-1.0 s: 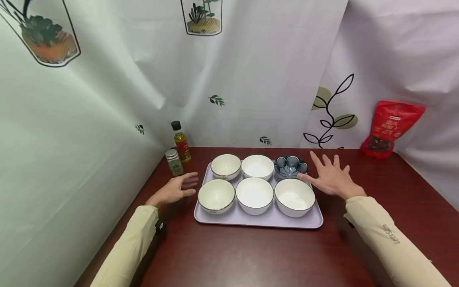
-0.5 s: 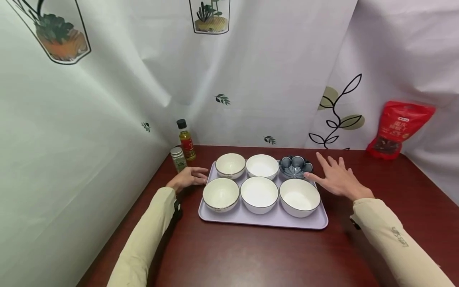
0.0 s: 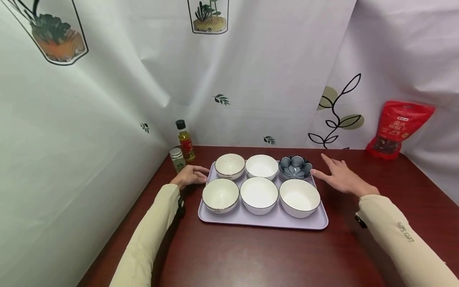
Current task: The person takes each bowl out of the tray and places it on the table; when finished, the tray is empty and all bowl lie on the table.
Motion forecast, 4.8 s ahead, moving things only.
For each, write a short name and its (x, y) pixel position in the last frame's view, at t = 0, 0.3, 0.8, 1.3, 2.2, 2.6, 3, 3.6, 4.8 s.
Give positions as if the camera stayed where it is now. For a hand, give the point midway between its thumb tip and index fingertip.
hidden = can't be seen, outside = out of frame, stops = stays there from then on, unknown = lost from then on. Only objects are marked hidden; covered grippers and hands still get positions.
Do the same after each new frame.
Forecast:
blue flower-shaped bowl: (295, 168) (295, 168) (295, 168) (296, 168) (300, 166) (316, 158) (331, 155) (341, 153) (332, 151)
right hand: (317, 163) (319, 162) (310, 163) (308, 163) (313, 160) (330, 155) (347, 152) (356, 155) (348, 145)

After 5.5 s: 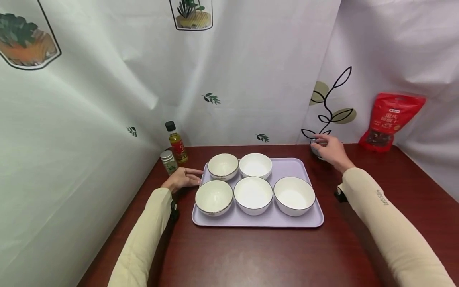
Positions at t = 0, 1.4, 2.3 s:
right hand: (312, 139) (261, 159) (263, 157)

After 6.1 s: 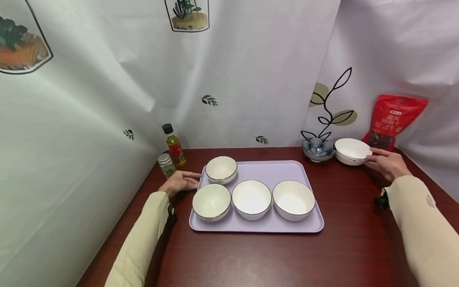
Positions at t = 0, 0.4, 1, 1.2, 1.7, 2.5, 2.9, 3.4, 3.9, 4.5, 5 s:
cream patterned bowl: (221, 170) (221, 170) (221, 170) (221, 170) (221, 170) (221, 169) (221, 170) (222, 170) (227, 168) (246, 153) (285, 149)

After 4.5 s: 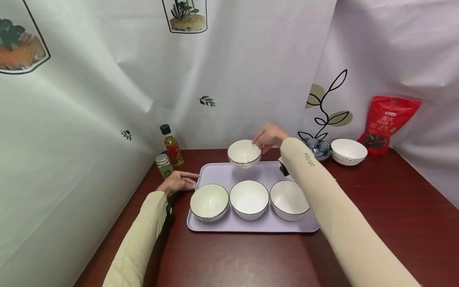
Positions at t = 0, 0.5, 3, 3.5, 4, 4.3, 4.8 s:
cream patterned bowl: (244, 154) (282, 150) hidden hidden hidden (383, 158) (383, 158)
right hand: (254, 146) (293, 143) unknown

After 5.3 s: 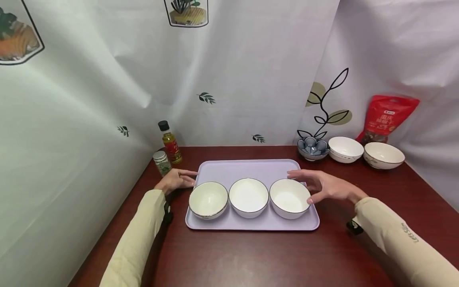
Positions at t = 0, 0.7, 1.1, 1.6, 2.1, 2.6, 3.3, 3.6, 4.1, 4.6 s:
deep white bowl with dark rim: (290, 199) (290, 198) (290, 199) (294, 196) (318, 181) (328, 176) stops
right hand: (296, 188) (295, 196) (293, 197) (297, 194) (320, 180) (332, 174) (329, 173) (328, 171) (334, 168) (329, 158)

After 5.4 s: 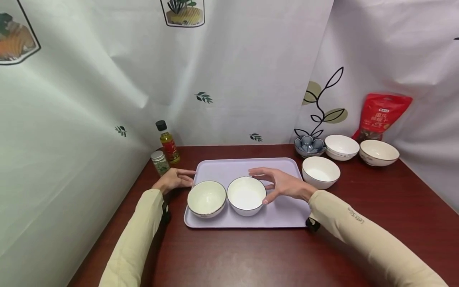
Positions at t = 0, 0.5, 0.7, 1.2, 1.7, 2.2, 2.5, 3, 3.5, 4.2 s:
deep white bowl with dark rim: (246, 196) (246, 196) (246, 196) (246, 196) (245, 196) (255, 186) (277, 178) (319, 168) (360, 158) (366, 170)
right hand: (253, 190) (248, 194) (247, 194) (247, 194) (246, 197) (254, 185) (277, 178) (320, 166) (362, 155) (368, 164)

